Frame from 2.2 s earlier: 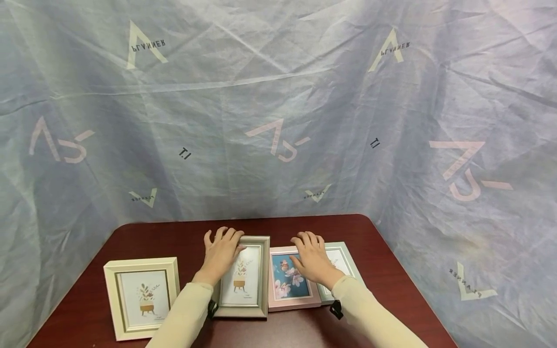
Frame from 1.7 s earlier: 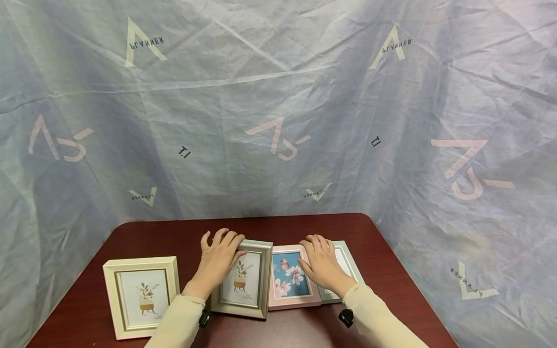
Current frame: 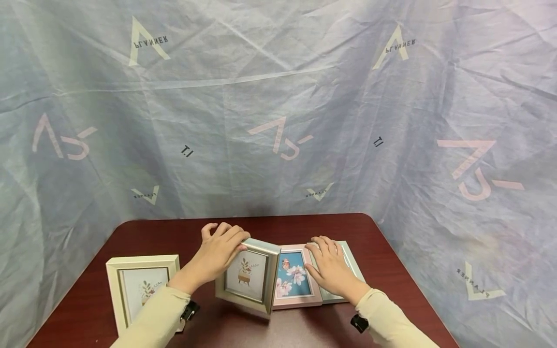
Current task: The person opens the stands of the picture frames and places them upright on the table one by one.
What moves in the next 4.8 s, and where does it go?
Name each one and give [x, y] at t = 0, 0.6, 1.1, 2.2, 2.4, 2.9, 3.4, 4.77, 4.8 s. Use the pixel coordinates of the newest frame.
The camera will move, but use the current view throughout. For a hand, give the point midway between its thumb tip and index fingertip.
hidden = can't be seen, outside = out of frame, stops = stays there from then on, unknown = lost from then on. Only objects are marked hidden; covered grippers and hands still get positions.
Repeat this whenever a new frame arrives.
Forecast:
silver-gray picture frame with plant print: [246, 276] [248, 267] [255, 260] [264, 254] [265, 256] [270, 258] [274, 262] stops
left hand: [248, 244] [251, 242] [250, 249] [252, 258] [253, 259] [255, 262] [259, 266] [262, 270] [262, 270]
right hand: [306, 257] [311, 258] [311, 259] [324, 252] [324, 252] [310, 248] [290, 244] [284, 240] [284, 240]

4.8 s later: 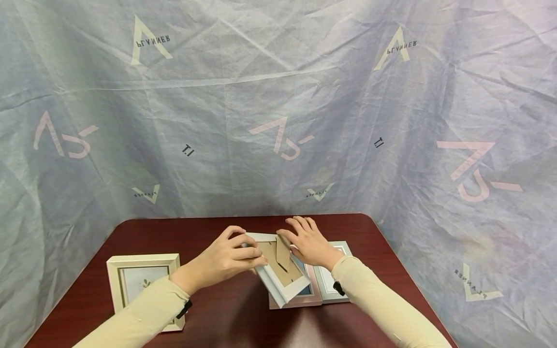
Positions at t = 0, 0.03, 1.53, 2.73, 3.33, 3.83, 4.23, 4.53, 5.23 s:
silver-gray picture frame with plant print: [278, 264] [277, 264] [275, 267] [265, 267] [264, 263] [260, 254] [256, 253] [255, 256] [256, 260]
left hand: [264, 269] [264, 270] [263, 272] [255, 262] [257, 254] [256, 238] [254, 233] stops
right hand: [284, 240] [284, 240] [293, 238] [320, 236] [322, 239] [320, 245] [316, 253] [312, 262] [304, 267]

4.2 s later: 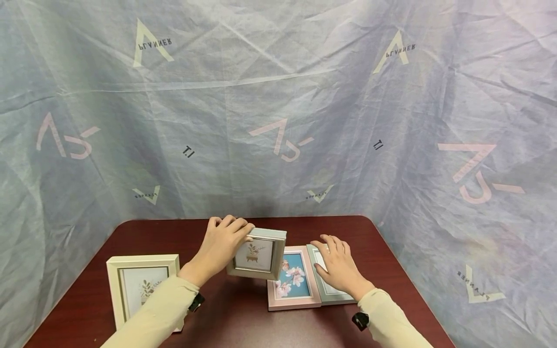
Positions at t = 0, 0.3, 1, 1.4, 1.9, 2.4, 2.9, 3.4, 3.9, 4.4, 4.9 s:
silver-gray picture frame with plant print: [256, 253] [255, 256] [255, 260] [257, 261] [257, 262] [255, 259] [250, 250] [243, 243] [235, 241] [229, 245] [227, 246]
left hand: [254, 234] [256, 232] [257, 233] [259, 234] [259, 233] [257, 230] [250, 220] [241, 215] [232, 213] [225, 217] [222, 218]
right hand: [315, 254] [311, 263] [303, 268] [290, 268] [285, 267] [283, 264] [276, 255] [268, 247] [260, 245] [253, 250] [251, 251]

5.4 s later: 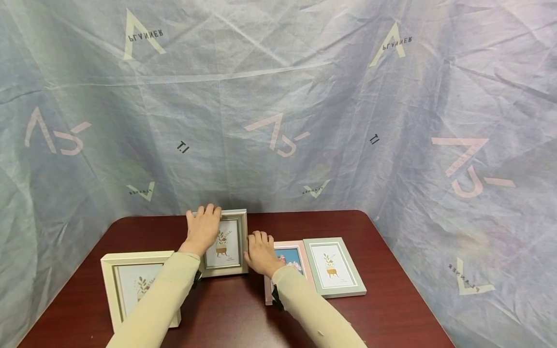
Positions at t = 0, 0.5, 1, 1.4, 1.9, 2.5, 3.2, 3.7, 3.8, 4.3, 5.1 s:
left hand: [217, 215] [218, 217] [228, 213] [239, 216] [255, 229] [271, 255] [271, 263] [269, 270] [269, 272] [269, 279] [267, 275]
right hand: [247, 246] [247, 246] [256, 245] [269, 245] [284, 246] [298, 249] [298, 248] [294, 246] [293, 247] [292, 248] [295, 244]

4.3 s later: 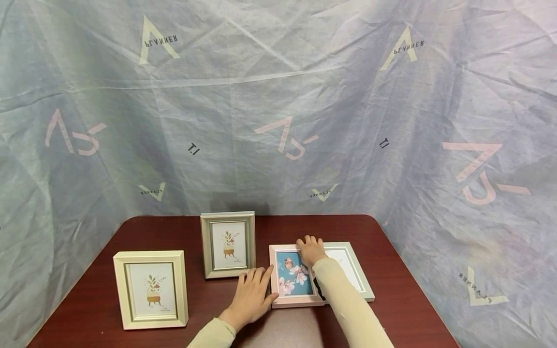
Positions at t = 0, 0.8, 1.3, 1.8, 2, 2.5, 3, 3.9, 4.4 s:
pink picture frame with bird and blossom print: [296, 274] [295, 275] [296, 274] [297, 274] [297, 275] [298, 281] [300, 276] [312, 242] [313, 250]
left hand: [276, 281] [274, 276] [269, 269] [263, 260] [261, 258] [259, 258] [257, 255] stops
right hand: [299, 251] [302, 247] [303, 245] [307, 241] [308, 241] [307, 244] [310, 238] [327, 210] [324, 216]

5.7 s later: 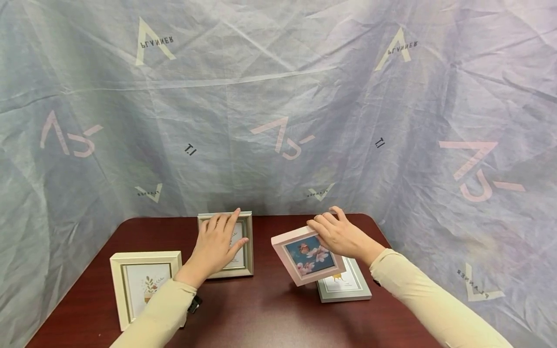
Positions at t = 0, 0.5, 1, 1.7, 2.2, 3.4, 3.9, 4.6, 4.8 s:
pink picture frame with bird and blossom print: [309, 255] [312, 266] [309, 266] [305, 257] [301, 254] [294, 260] [294, 262] [293, 267] [293, 266]
left hand: [243, 226] [253, 234] [258, 240] [256, 243] [250, 240] [272, 255] [270, 258] [264, 252] [266, 253]
right hand: [314, 230] [307, 244] [308, 247] [317, 249] [326, 240] [318, 246] stops

